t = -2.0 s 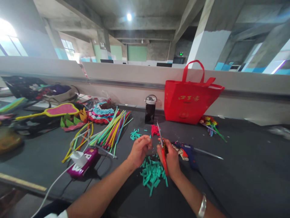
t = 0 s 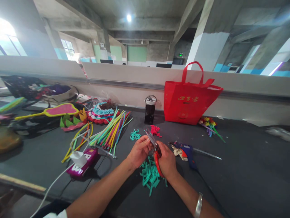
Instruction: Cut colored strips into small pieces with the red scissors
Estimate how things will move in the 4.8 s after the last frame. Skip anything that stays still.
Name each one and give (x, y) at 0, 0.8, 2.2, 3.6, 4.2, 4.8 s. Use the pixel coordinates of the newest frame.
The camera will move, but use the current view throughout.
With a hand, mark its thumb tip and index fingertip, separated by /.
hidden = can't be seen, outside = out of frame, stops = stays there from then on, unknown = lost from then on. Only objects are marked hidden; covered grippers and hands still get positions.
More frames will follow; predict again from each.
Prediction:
red-handled scissors: (155, 150) (161, 149) (166, 146) (166, 147) (173, 143) (169, 146)
left hand: (150, 140)/(150, 140) (148, 136)/(148, 139) (157, 161)/(159, 163) (156, 147)/(157, 142) (159, 155)/(161, 149) (158, 150)/(157, 151)
right hand: (158, 152)/(155, 143) (159, 146)/(159, 141) (163, 143)/(163, 138) (159, 146)/(160, 138) (165, 143)/(166, 137) (161, 146)/(162, 139)

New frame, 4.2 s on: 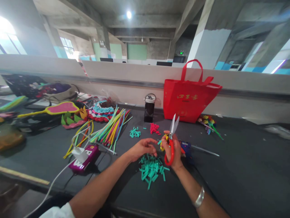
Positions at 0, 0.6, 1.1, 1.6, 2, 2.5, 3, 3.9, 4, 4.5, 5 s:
red-handled scissors: (171, 140) (167, 142) (170, 141) (154, 148) (155, 147) (154, 147) (155, 148) stops
short teal strip piece: (159, 142) (156, 143) (151, 135) (149, 132) (149, 135) (149, 136) (150, 137) stops
left hand: (158, 151)/(159, 146) (157, 146)/(156, 148) (151, 139)/(150, 140) (149, 136)/(148, 138) (149, 137)/(148, 140) (150, 138)/(148, 140) (150, 138)/(149, 139) (151, 139)/(149, 140) stops
right hand: (163, 139)/(164, 134) (160, 142)/(160, 136) (163, 139)/(163, 135) (156, 148)/(154, 138) (157, 148)/(154, 138) (157, 148)/(154, 139) (156, 149)/(154, 139) stops

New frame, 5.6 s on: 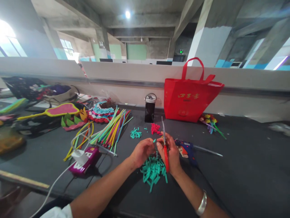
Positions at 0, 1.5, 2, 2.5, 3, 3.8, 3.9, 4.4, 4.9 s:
red-handled scissors: (165, 147) (155, 151) (155, 150) (155, 150) (156, 150) (156, 149) (157, 149) (155, 149) (154, 149)
short teal strip piece: (155, 141) (148, 135) stops
left hand: (153, 145)/(151, 147) (150, 137)/(150, 139) (151, 138)/(150, 139) (150, 137)/(149, 138) (149, 136)/(148, 137) (150, 138)/(149, 139) stops
right hand: (159, 144)/(162, 134) (156, 151)/(153, 141) stops

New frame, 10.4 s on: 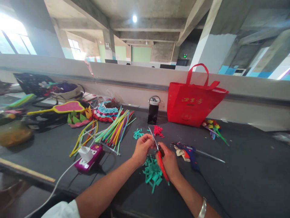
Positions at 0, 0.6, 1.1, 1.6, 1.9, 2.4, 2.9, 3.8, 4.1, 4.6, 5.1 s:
red-handled scissors: (159, 152) (159, 152) (162, 151) (165, 148) (163, 149) (159, 149) (168, 147) (169, 147) (160, 149) stops
short teal strip piece: (153, 137) (154, 138) (154, 137) (149, 131) (148, 131) (149, 132) (159, 143) (159, 145) (152, 133) (153, 136) (153, 137)
left hand: (155, 140)/(153, 142) (155, 141)/(154, 142) (155, 140)/(154, 140) (150, 134)/(147, 133) (148, 133)/(146, 131) (151, 135)/(149, 134) (159, 144)/(157, 144) (158, 147)/(158, 147) (152, 136)/(152, 138) stops
right hand: (160, 154)/(155, 148) (160, 154)/(155, 148) (161, 151)/(157, 145) (164, 147)/(162, 142) (163, 148)/(162, 141) (163, 149)/(160, 139) (162, 145)/(164, 137) (164, 145)/(164, 138) (161, 149)/(161, 139) (161, 151)/(159, 141) (161, 151)/(159, 141)

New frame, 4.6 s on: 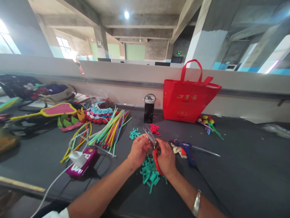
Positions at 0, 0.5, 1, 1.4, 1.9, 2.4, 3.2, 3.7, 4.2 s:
red-handled scissors: (155, 150) (155, 149) (154, 149) (155, 150) (163, 144) (164, 143) (165, 143) (160, 144) (162, 146)
short teal strip piece: (149, 136) (149, 136) (148, 136) (150, 137) (143, 129) hidden hidden hidden hidden
left hand: (149, 136)/(149, 140) (149, 137)/(149, 140) (149, 137)/(150, 139) (150, 138)/(150, 139) (143, 133)/(142, 132) (139, 132)/(138, 130) (140, 134)/(142, 135) (140, 132)/(142, 132) (152, 128)/(151, 128)
right hand: (158, 150)/(155, 140) (158, 150)/(155, 140) (157, 150)/(155, 141) (157, 150)/(153, 142) (160, 144)/(159, 139) (162, 143)/(160, 137) (162, 142)/(161, 137) (158, 145)/(157, 139) (160, 144)/(160, 137)

